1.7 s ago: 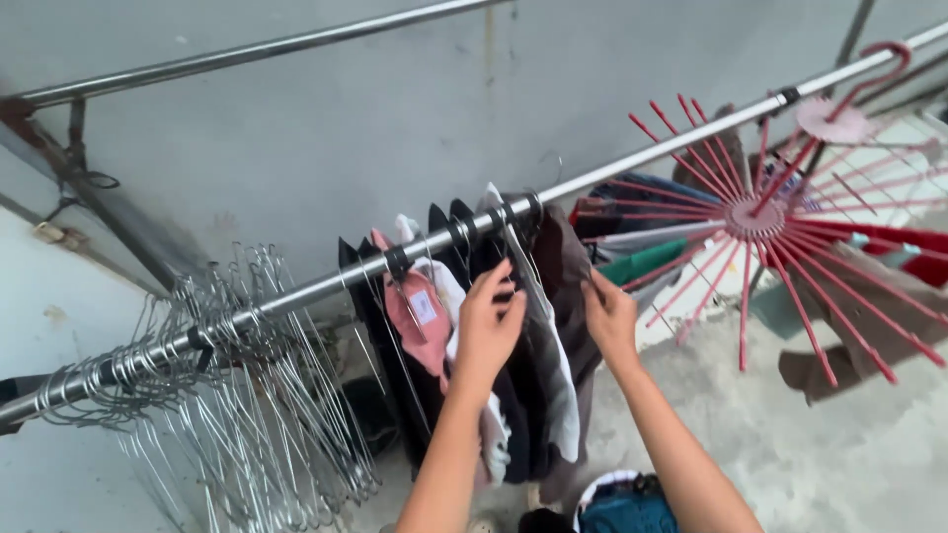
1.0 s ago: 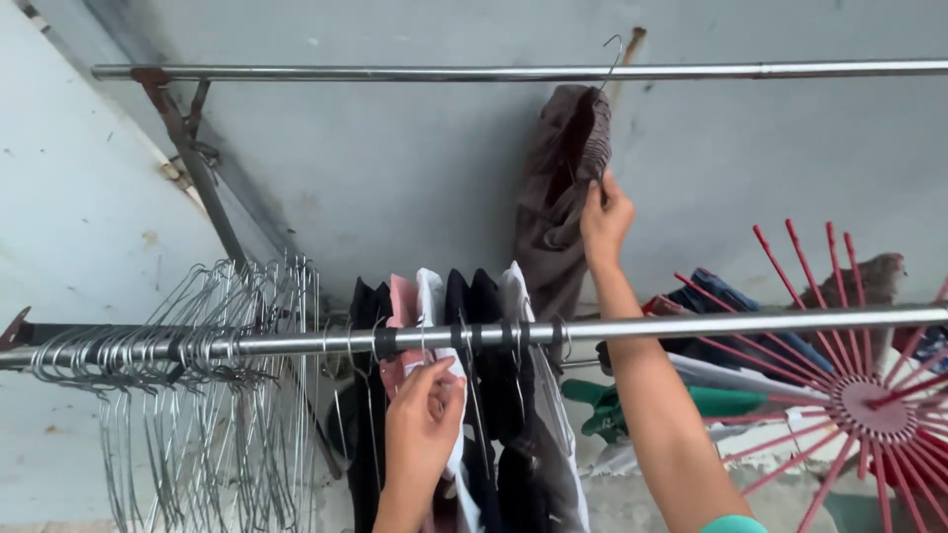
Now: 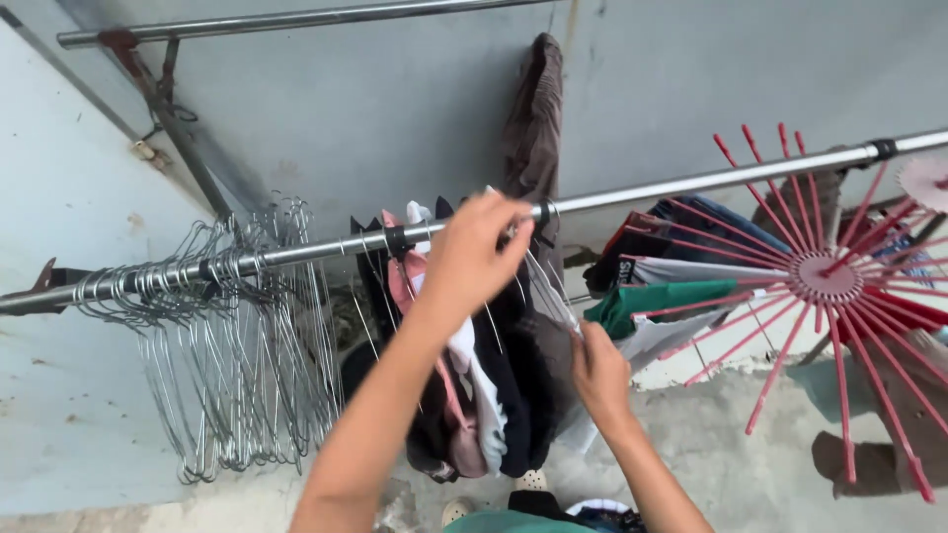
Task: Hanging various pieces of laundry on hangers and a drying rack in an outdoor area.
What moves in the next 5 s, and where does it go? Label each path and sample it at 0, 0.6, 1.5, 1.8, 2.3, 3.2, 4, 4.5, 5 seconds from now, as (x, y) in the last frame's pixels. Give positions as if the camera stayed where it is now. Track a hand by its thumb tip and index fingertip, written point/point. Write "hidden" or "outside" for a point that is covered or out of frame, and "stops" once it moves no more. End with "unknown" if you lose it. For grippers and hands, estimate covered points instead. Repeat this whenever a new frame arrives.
white printed T-shirt on a hanger: (555, 326) (563, 338) (519, 212) (508, 191) (524, 185) (512, 173) (494, 127) stops
black buttoned garment on a hanger: (526, 370) (526, 370) (526, 370) (526, 370) (526, 370) (526, 370) (526, 370) (528, 325) (546, 346)
left hand: (526, 225)/(523, 210) (521, 179)/(526, 165) (519, 68)/(518, 82) (511, 34)/(506, 43) (516, 10)/(510, 13) (513, 3)/(512, 8) (521, 161)/(509, 161) (498, 193)/(487, 201) (487, 194)/(482, 200)
right hand: (572, 335)/(574, 325) (605, 359)/(605, 349) (585, 159)/(593, 157) (560, 103)/(560, 101) (582, 76)/(584, 75) (608, 89)/(613, 86) (603, 222)/(605, 227) (550, 314)/(555, 295) (553, 330)/(556, 312)

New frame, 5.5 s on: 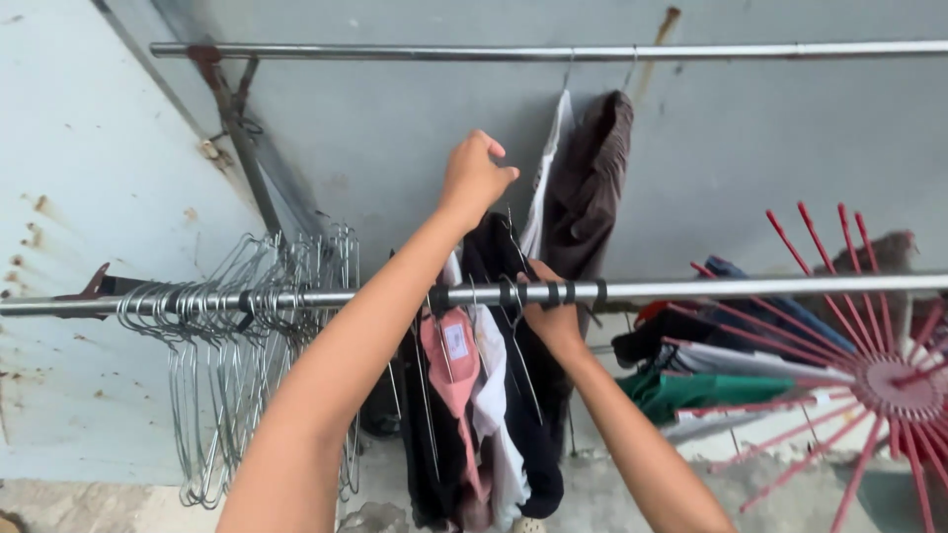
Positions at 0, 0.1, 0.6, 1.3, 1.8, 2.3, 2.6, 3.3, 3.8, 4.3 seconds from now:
brown trousers on a hanger: (592, 185) (592, 185) (592, 185) (592, 185) (648, 187) (675, 179) stops
white printed T-shirt on a hanger: (547, 178) (547, 178) (563, 190) (602, 229) (602, 229) (602, 238) (610, 182) (652, 205) stops
black buttoned garment on a hanger: (511, 303) (503, 273) (503, 218) (564, 199) (578, 211) (572, 213) (567, 212) (601, 191) (617, 211) (617, 211)
left hand: (513, 168)/(495, 154) (502, 156)/(494, 133) (512, 73)/(509, 53) (565, 54)/(562, 41) (586, 120)/(583, 115) (577, 151)/(562, 144) (576, 150)/(570, 150) (603, 171)/(594, 154) (518, 240)/(499, 238) (503, 261)/(484, 273)
right hand: (521, 277)/(521, 260) (512, 259)/(512, 249) (562, 242)/(578, 221) (614, 213)/(617, 213) (683, 152)/(698, 140) (590, 187)/(597, 174) (628, 182)/(631, 167) (636, 214)/(648, 178) (509, 411)/(524, 398) (579, 449)/(576, 442)

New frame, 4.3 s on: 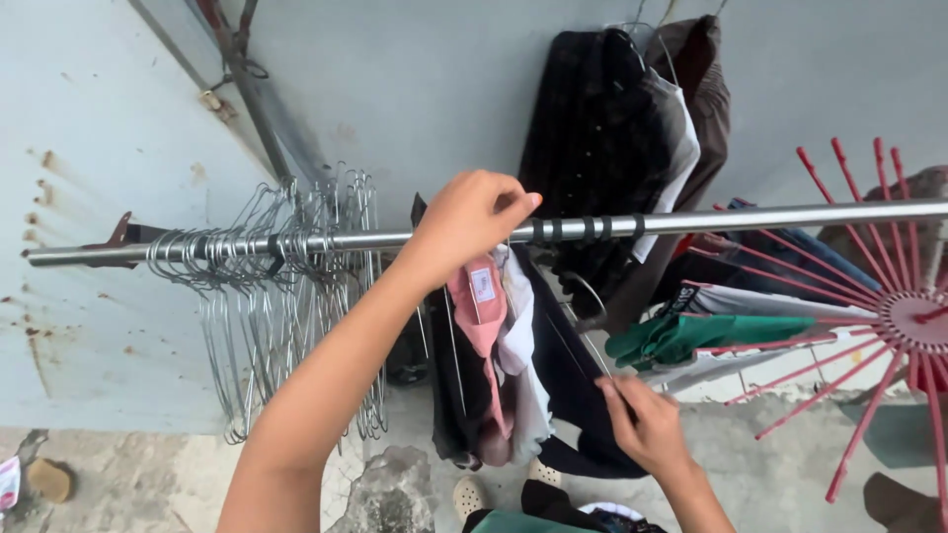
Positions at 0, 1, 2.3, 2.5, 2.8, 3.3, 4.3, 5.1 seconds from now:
dark navy top on a hanger: (570, 370) (581, 158) (631, 130) stops
white collared shirt on a hanger: (520, 355) (520, 355) (520, 355) (522, 330) (554, 345) (581, 307) (553, 156) (597, 123)
left hand: (538, 198)/(516, 212) (620, 18)/(615, 20) (527, 242)/(485, 228) (522, 238)/(496, 230) (530, 213)/(505, 225) (554, 153)/(536, 157) (578, 6)/(563, 0) (472, 226)/(453, 225)
right hand: (610, 388)/(606, 382) (622, 181)/(626, 173) (519, 382)/(541, 363) (539, 370)/(541, 358) (599, 399)/(595, 384) (599, 264)/(602, 259) (596, 157)/(603, 130) (494, 377)/(501, 368)

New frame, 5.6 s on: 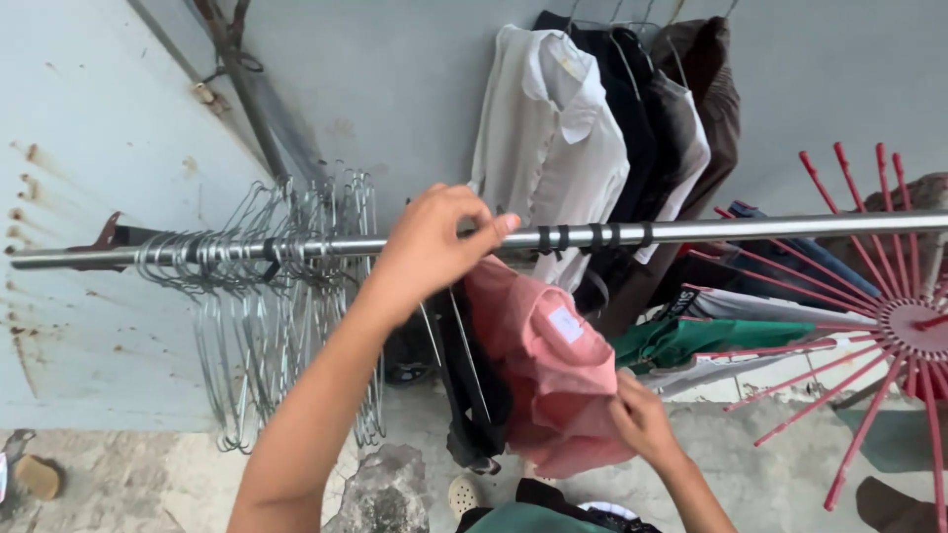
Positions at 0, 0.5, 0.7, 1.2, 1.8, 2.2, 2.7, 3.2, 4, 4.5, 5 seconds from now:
pink shirt on a hanger: (551, 370) (565, 287) (540, 201) (541, 146) (559, 132) (553, 130) (535, 120) stops
plain black garment on a hanger: (481, 370) (481, 370) (481, 370) (481, 370) (481, 370) (481, 370) (481, 370) (497, 370) (508, 244) (470, 145) (474, 135)
left hand: (515, 225)/(484, 237) (526, 158)/(503, 157) (549, 89)/(529, 92) outside/(546, 10) outside (538, 24)/(528, 1) (486, 190)/(464, 196) (455, 187)/(440, 207) (483, 105)/(471, 93) (460, 114)/(446, 107) (451, 191)/(432, 199)
right hand: (613, 397)/(605, 389) (584, 258)/(584, 260) (578, 189)/(574, 189) (586, 199)/(602, 145) (595, 212)/(601, 169) (572, 222)/(577, 186) (491, 373)/(504, 353) (547, 377)/(539, 369) (548, 153)/(542, 147) (512, 102)/(510, 94) (469, 369)/(479, 343)

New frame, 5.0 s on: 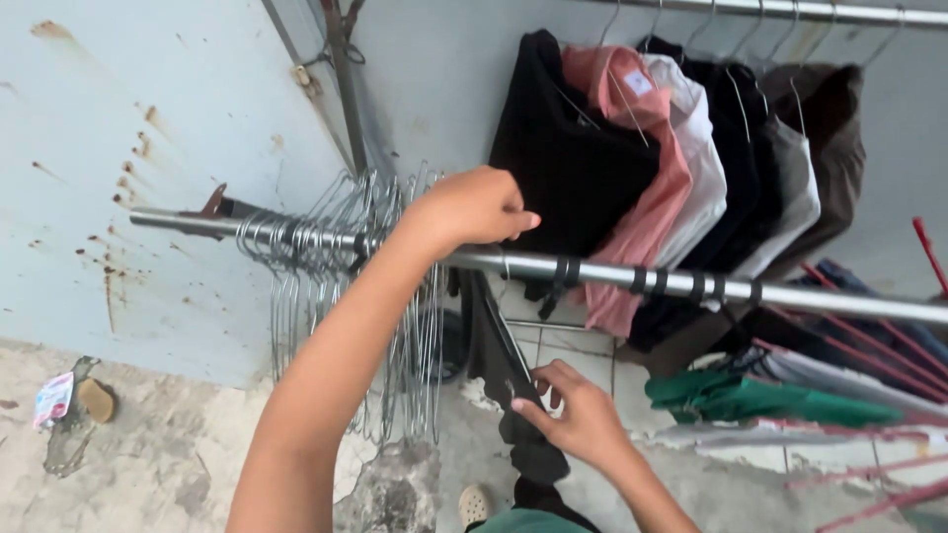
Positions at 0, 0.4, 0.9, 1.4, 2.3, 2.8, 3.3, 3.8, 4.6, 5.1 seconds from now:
black garment with white logo on a hanger: (501, 363) (510, 370) (538, 381) (548, 309) (534, 169) (572, 288) stops
left hand: (532, 224)/(510, 227) (528, 244)/(505, 244) (510, 222)/(494, 222) (497, 190)/(481, 186) (521, 183)/(514, 160) (643, 417)/(647, 405) outside outside outside outside
right hand: (517, 404)/(531, 378) (561, 411)/(564, 394) (611, 391)/(614, 374) (591, 265)/(592, 255) (559, 203)/(578, 168) (640, 409)/(643, 391) outside outside outside outside

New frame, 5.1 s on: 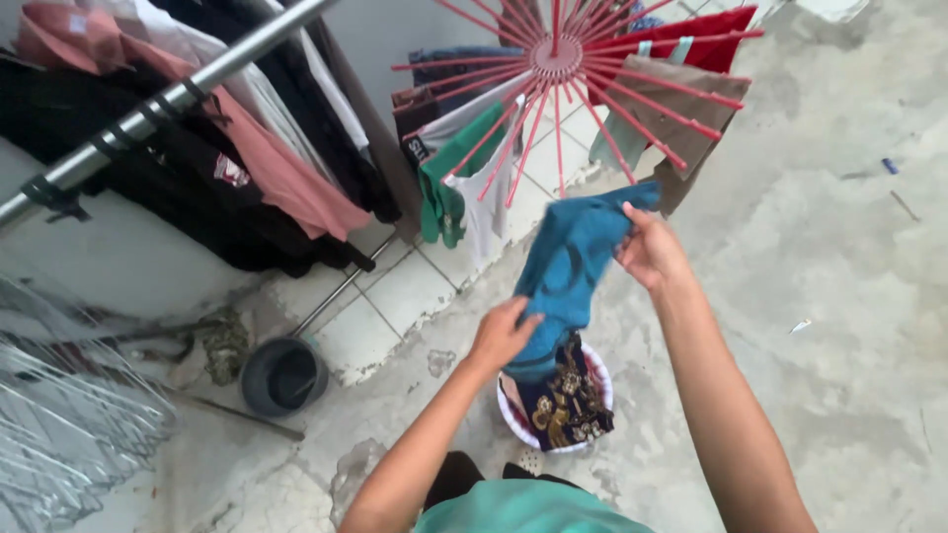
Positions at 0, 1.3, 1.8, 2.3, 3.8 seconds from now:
blue patterned towel: (570, 274) (657, 317) (670, 309) (645, 327) (674, 330)
left hand: (541, 323)/(533, 308) (687, 224)/(679, 220) (642, 178)/(673, 132) (586, 282)/(579, 269) (549, 173)/(559, 157)
right hand: (630, 211)/(620, 212) (692, 315)/(705, 303) (865, 394)/(861, 396) (707, 389)/(721, 376) (897, 449)/(936, 435)

